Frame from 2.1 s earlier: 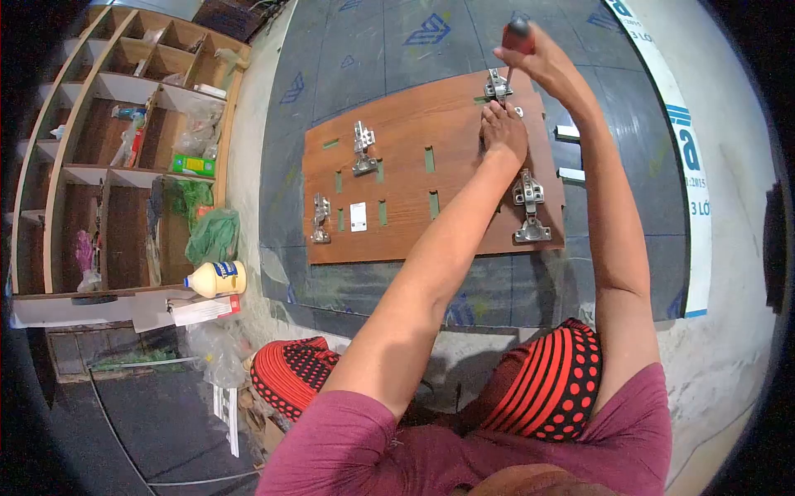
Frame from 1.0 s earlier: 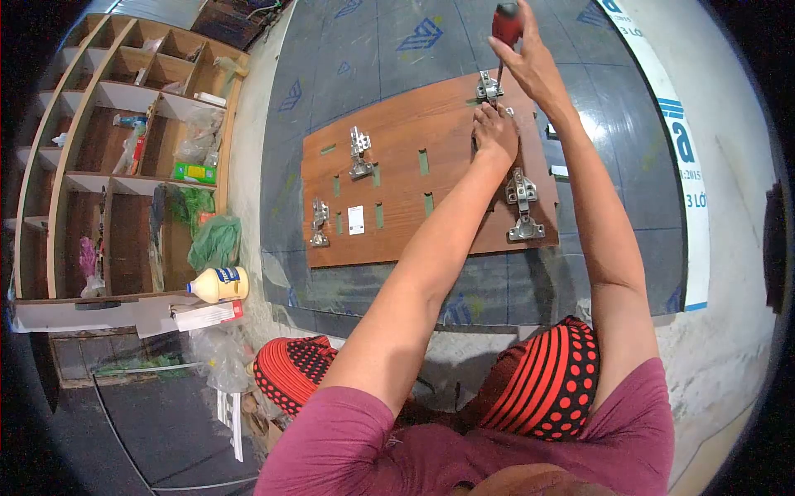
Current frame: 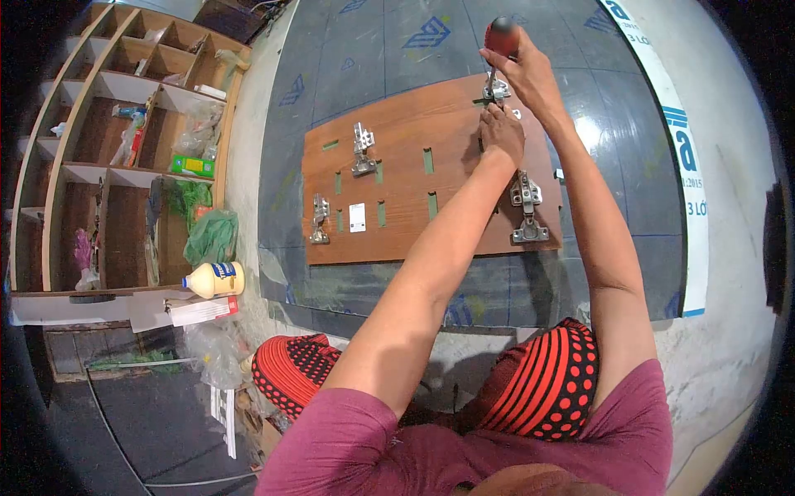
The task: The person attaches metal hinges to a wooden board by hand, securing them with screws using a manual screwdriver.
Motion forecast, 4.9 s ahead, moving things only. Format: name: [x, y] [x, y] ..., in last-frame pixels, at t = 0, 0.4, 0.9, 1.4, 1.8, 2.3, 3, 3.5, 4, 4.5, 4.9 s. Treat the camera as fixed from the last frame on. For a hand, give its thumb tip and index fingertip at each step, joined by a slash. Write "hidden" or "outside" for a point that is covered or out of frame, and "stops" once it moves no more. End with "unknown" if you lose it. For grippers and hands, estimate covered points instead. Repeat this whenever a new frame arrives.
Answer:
red and black handled screwdriver: [499, 48] [495, 52] [500, 48] [491, 46] [497, 44] [493, 45] [508, 51] [383, 69] [303, 109] [310, 128] [316, 127]
left hand: [515, 126]/[501, 106] [521, 135]/[500, 103] [519, 132]/[498, 101] [521, 132]/[500, 102] [521, 134]/[500, 103] [510, 124]/[502, 104] [522, 135]/[499, 104] [394, 155]/[368, 127] [380, 185]/[358, 166] [382, 193]/[361, 169] [383, 193]/[361, 166]
right hand: [482, 51]/[497, 34] [474, 55]/[492, 41] [485, 56]/[485, 33] [485, 51]/[489, 31] [486, 49]/[494, 29] [486, 49]/[494, 32] [490, 48]/[508, 38] [370, 71]/[384, 56] [287, 116]/[304, 97] [298, 136]/[312, 117] [305, 134]/[313, 112]

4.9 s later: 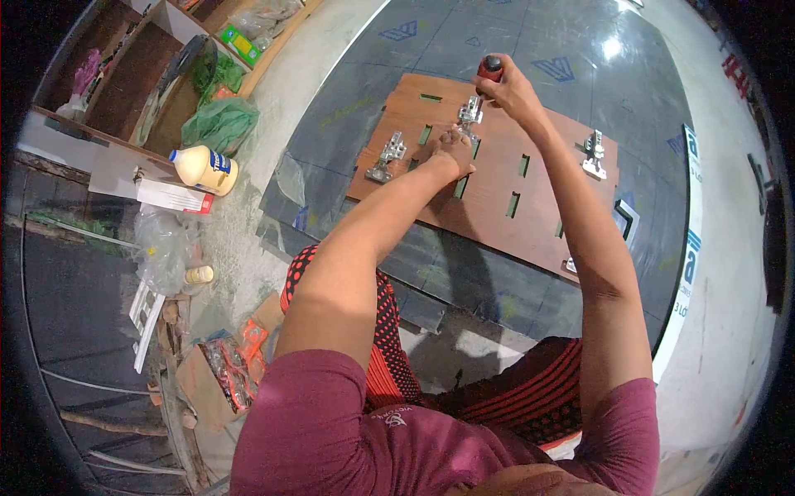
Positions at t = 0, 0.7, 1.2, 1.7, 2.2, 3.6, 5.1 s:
right hand: [476, 78]/[489, 66] [481, 64]/[488, 54] [483, 63]/[500, 53] [492, 66]/[508, 58] [485, 53]/[501, 48] [472, 53]/[485, 35] [489, 77]/[499, 56]

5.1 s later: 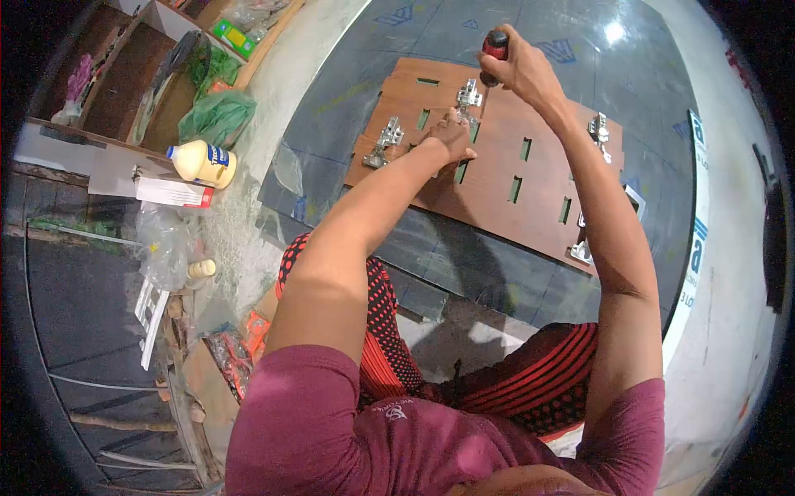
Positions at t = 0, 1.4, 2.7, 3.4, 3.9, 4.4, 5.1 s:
left hand: [474, 155]/[461, 120] [458, 135]/[457, 127] [459, 124]/[453, 116] [457, 127]/[455, 123] [458, 124]/[455, 122] [460, 125]/[455, 121] [458, 131]/[460, 121]
right hand: [485, 56]/[494, 35] [469, 61]/[482, 44] [472, 64]/[484, 51] [470, 65]/[479, 40] [480, 62]/[497, 44] [487, 62]/[495, 51] [490, 50]/[512, 51]

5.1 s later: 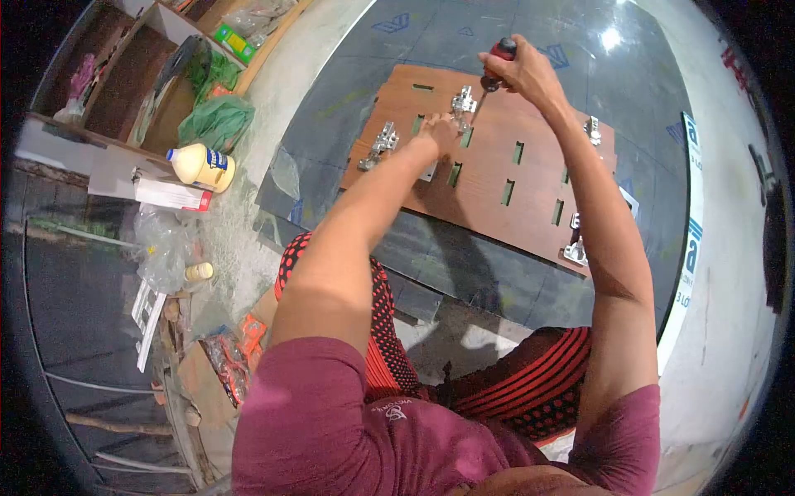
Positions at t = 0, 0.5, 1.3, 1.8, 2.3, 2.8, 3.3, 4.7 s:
red and black handled screwdriver: [496, 69] [401, 92] [393, 101] [396, 109] [407, 104] [381, 101] hidden [354, 102]
left hand: [452, 135]/[453, 126] [382, 150]/[368, 157] [377, 147]/[372, 145] [377, 144]/[376, 143] [376, 153]/[361, 146] [386, 150]/[365, 159] [388, 148]/[375, 156] [382, 150]/[371, 153]
right hand: [481, 55]/[502, 56] [389, 89]/[406, 74] [385, 97]/[397, 80] [389, 116]/[393, 101] [396, 99]/[412, 87] [370, 94]/[384, 82] [338, 100]/[342, 83] [331, 112]/[358, 87]

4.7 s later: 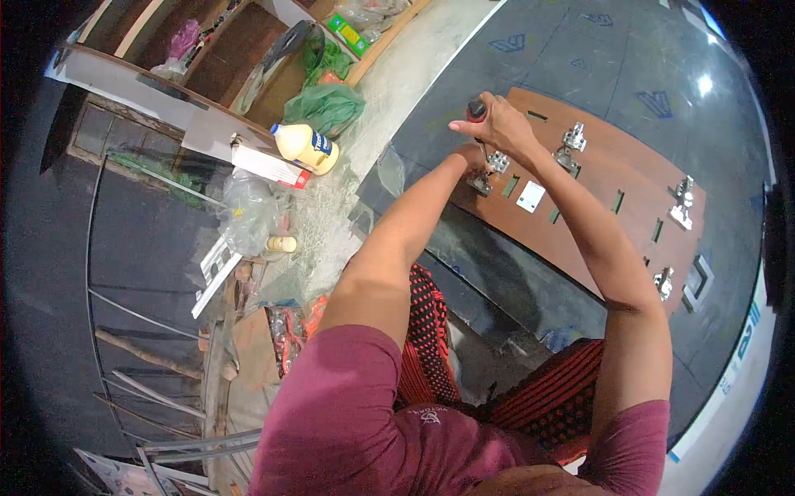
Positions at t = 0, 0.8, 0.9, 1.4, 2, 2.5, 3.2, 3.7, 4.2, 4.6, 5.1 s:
red and black handled screwdriver: [477, 122] [594, 193] [595, 211] [599, 220] [600, 225] [600, 225] [600, 225] [600, 225] [600, 225] [600, 225] hidden
left hand: [492, 171]/[481, 172] [489, 166]/[479, 151] [501, 150]/[488, 134] [534, 317]/[526, 294] [527, 316]/[518, 304] [480, 424]/[474, 409] unknown
right hand: [454, 127]/[482, 107] [570, 192]/[576, 178] [575, 215]/[577, 203] [575, 215]/[578, 210] [518, 176]/[514, 159] [708, 291]/[707, 280] unknown

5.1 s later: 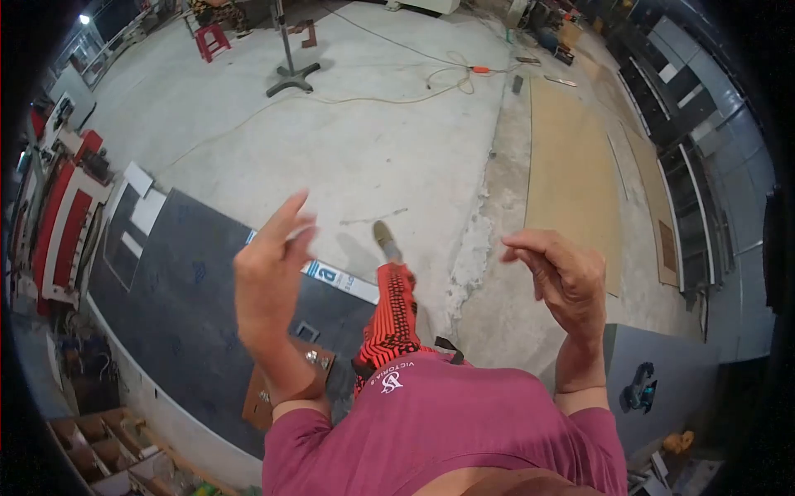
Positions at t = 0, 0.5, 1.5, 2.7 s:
left hand: [306, 233]/[297, 199] [229, 78]/[221, 72] outside outside
right hand: [516, 262]/[513, 229] [276, 67]/[268, 58] outside [542, 22]/[548, 22]

